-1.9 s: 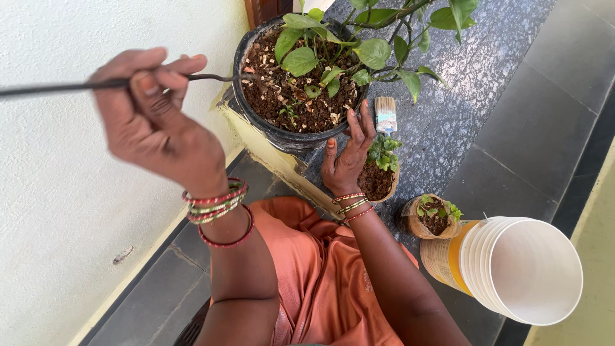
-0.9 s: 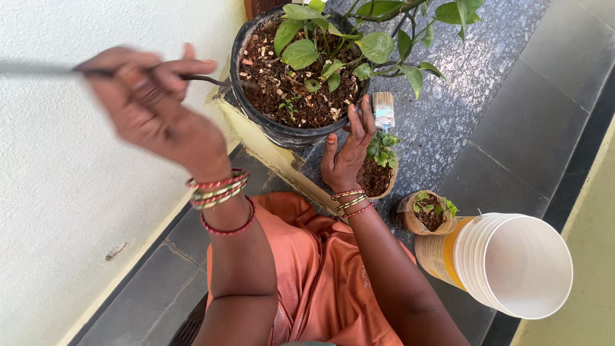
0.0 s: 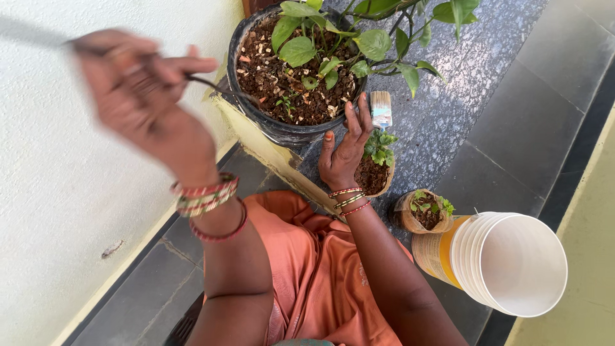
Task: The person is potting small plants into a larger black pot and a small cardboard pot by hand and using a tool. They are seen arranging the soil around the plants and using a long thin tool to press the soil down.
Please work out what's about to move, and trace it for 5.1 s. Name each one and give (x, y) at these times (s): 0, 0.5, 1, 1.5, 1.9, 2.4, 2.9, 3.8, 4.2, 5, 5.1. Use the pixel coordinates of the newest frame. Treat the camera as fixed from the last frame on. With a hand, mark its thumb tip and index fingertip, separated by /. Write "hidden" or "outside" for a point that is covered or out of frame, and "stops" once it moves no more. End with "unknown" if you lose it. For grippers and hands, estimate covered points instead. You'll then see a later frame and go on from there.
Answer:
long thin black metal rod with a loop handle: (94, 51) (117, 58) (108, 63) (120, 52) (109, 64) (86, 75) (125, 52) (88, 80) (77, 65) (158, 65) (158, 51)
left hand: (127, 65)/(149, 44) (142, 63)/(166, 45) (137, 66)/(160, 49) (140, 52)/(162, 36) (133, 71)/(147, 37) (113, 80)/(131, 58) (141, 60)/(160, 42) (114, 91)/(127, 63) (102, 71)/(117, 49) (159, 57)/(174, 37) (162, 48)/(175, 28)

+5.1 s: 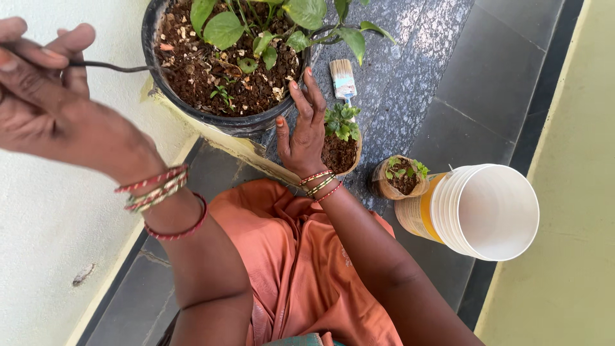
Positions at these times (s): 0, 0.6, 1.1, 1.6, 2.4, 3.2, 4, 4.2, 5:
long thin black metal rod with a loop handle: (12, 62) outside outside outside outside outside outside outside outside
left hand: (13, 58)/(32, 28) outside outside outside outside outside/(1, 54) outside (13, 72)/(19, 41) outside/(9, 66)

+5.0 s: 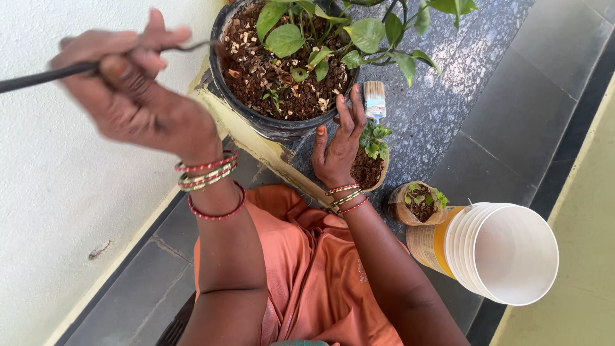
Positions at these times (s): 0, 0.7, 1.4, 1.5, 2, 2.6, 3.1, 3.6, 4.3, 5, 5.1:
long thin black metal rod with a loop handle: (89, 66) (124, 46) (94, 52) (116, 36) (115, 39) (126, 37) (164, 39) (142, 32) (152, 40) (172, 37) (153, 40)
left hand: (123, 73)/(133, 45) (137, 40)/(148, 28) (118, 53)/(120, 23) (130, 34)/(151, 17) (132, 37)/(150, 27) (145, 33)/(155, 11) (186, 33)/(199, 22) (166, 36)/(182, 26) (173, 43)/(188, 28) (196, 35)/(207, 21) (180, 36)/(191, 20)

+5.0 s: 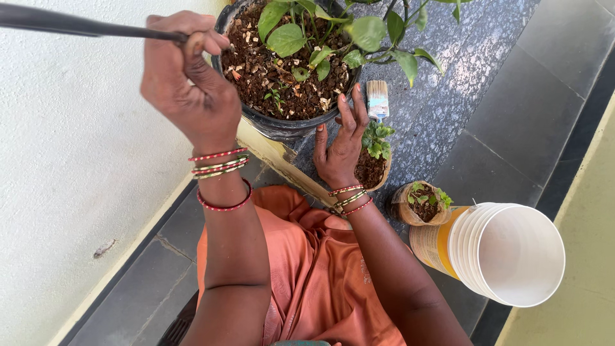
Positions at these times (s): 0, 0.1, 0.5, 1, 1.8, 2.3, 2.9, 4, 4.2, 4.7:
long thin black metal rod with a loop handle: (171, 37) (152, 40) (184, 45) (165, 34) (130, 38) (100, 51) (145, 32) (74, 20) (52, 35) (57, 30)
left hand: (195, 34)/(206, 19) (179, 35)/(190, 19) (206, 26)/(220, 23) (188, 11)/(209, 7) (150, 28)/(175, 21) (131, 39)/(149, 28) (165, 25)/(185, 15) (94, 24)/(125, 12) (84, 28)/(118, 26) (85, 25)/(103, 17)

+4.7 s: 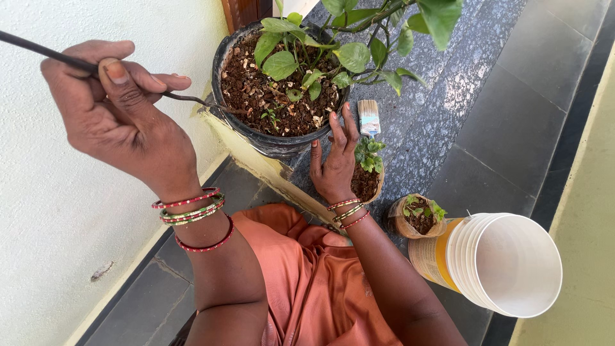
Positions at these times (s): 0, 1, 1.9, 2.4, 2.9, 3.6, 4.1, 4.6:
long thin black metal rod with a loop handle: (88, 67) (56, 92) (36, 99) (55, 94) (61, 89) (80, 66) (148, 71) (159, 92)
left hand: (112, 63)/(126, 55) (57, 74)/(62, 77) (27, 95)/(13, 66) (47, 88)/(37, 62) (60, 88)/(55, 63) (124, 56)/(124, 43) (188, 56)/(191, 49) (186, 62)/(184, 58)
right hand: (319, 139)/(333, 113) (319, 139)/(332, 113) (319, 140)/(332, 112) (319, 140)/(331, 113) (318, 140)/(331, 114) (321, 142)/(331, 115) (311, 142)/(313, 121) (310, 141)/(310, 121)

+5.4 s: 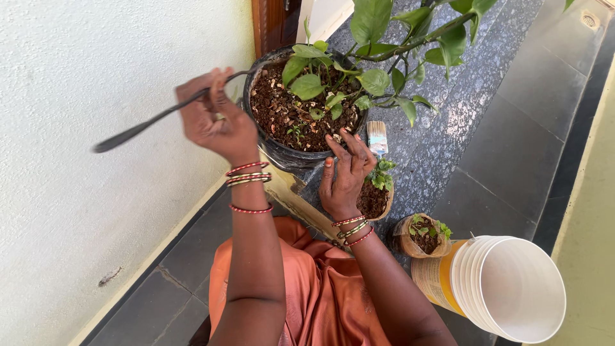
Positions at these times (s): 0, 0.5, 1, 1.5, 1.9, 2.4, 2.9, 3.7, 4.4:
long thin black metal rod with a loop handle: (188, 101) (175, 91) (158, 85) (160, 89) (170, 77) (163, 90) (184, 77) (182, 89) (178, 87)
left hand: (217, 76)/(219, 71) (212, 72)/(211, 67) (201, 71)/(200, 67) (194, 72)/(194, 67) (213, 68)/(214, 69) (200, 69)/(199, 67) (228, 68)/(231, 65) (224, 70)/(225, 69) (223, 68)/(226, 68)

